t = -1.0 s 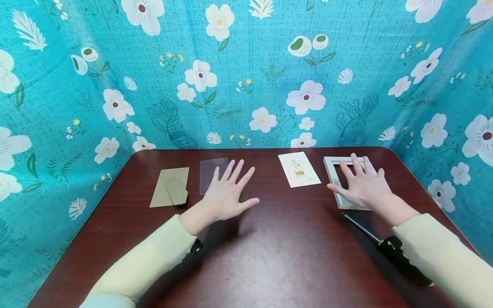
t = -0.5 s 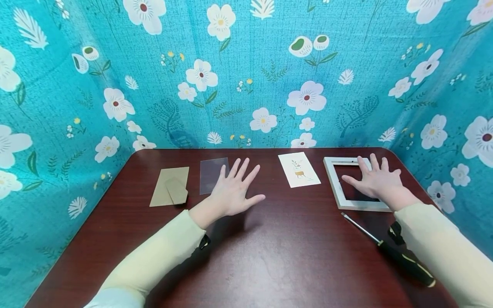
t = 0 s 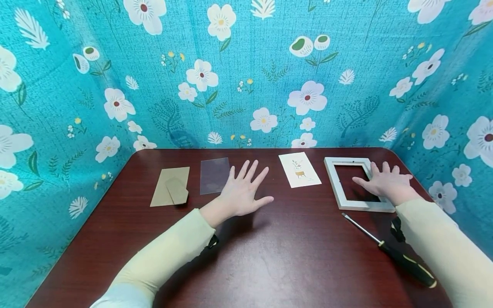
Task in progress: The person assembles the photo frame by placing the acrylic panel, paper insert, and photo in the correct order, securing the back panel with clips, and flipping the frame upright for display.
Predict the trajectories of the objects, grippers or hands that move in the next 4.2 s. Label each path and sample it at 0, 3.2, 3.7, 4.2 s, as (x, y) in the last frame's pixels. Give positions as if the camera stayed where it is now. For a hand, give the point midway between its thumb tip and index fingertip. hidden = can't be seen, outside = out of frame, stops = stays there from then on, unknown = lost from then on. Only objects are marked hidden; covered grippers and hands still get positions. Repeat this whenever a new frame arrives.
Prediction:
white photo frame: (358, 182) hidden (353, 178) (348, 178)

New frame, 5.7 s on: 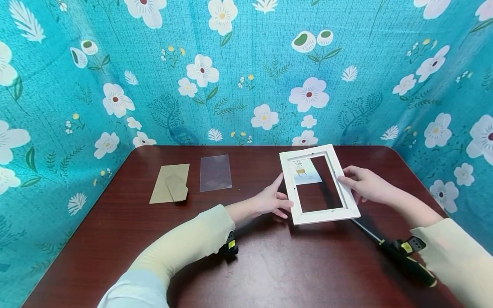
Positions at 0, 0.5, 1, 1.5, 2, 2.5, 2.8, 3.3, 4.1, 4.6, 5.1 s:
white photo frame: (317, 183) (302, 190) (292, 198) (281, 204) (276, 207) (274, 208) stops
left hand: (293, 188) (278, 193) (269, 198) (261, 202) (256, 204) (254, 204) (253, 205) (253, 205) (252, 206) (252, 204) (240, 176)
right hand: (342, 178) (325, 184) (315, 186) (306, 191) (299, 196) (296, 198) stops

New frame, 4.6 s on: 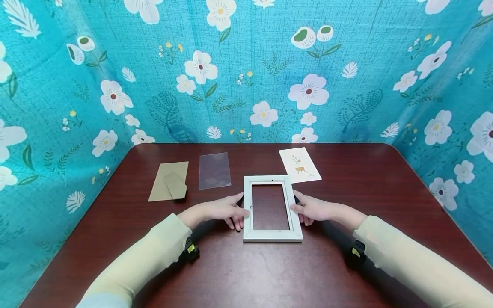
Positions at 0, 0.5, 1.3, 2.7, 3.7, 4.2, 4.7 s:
left hand: (251, 202) (239, 174) (216, 159) (212, 164) (208, 160) (209, 159) (204, 150)

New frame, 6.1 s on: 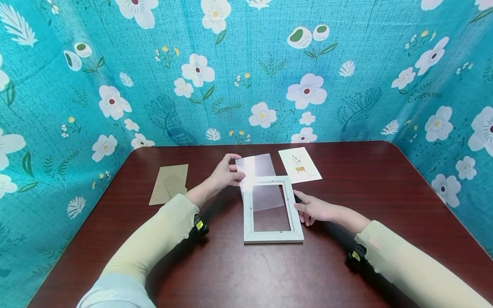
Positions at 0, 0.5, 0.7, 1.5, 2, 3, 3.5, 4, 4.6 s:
clear acrylic panel: (260, 182) (268, 193) (268, 195) (270, 202) (271, 206) stops
left hand: (247, 167) (258, 175) (259, 176) (262, 184) (263, 186) (264, 190) (265, 192) (265, 192) (254, 176)

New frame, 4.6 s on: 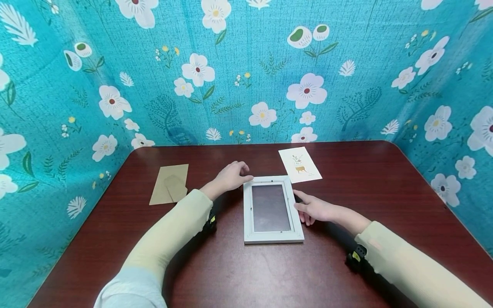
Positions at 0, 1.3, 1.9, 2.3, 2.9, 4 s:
right hand: (296, 198) (296, 198) (296, 198) (297, 196) (311, 175) (316, 166)

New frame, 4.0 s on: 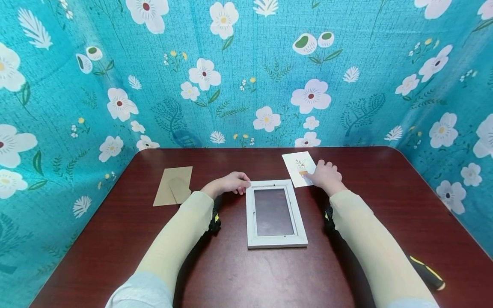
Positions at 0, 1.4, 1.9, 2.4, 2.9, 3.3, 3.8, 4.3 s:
white picture card with plant illustration: (303, 169) (303, 170) (303, 169) (303, 168) (305, 169) (308, 165) (314, 160) (317, 166)
right hand: (319, 171) (319, 176) (318, 178) (322, 175) (328, 173) (328, 165) (331, 159) (334, 166)

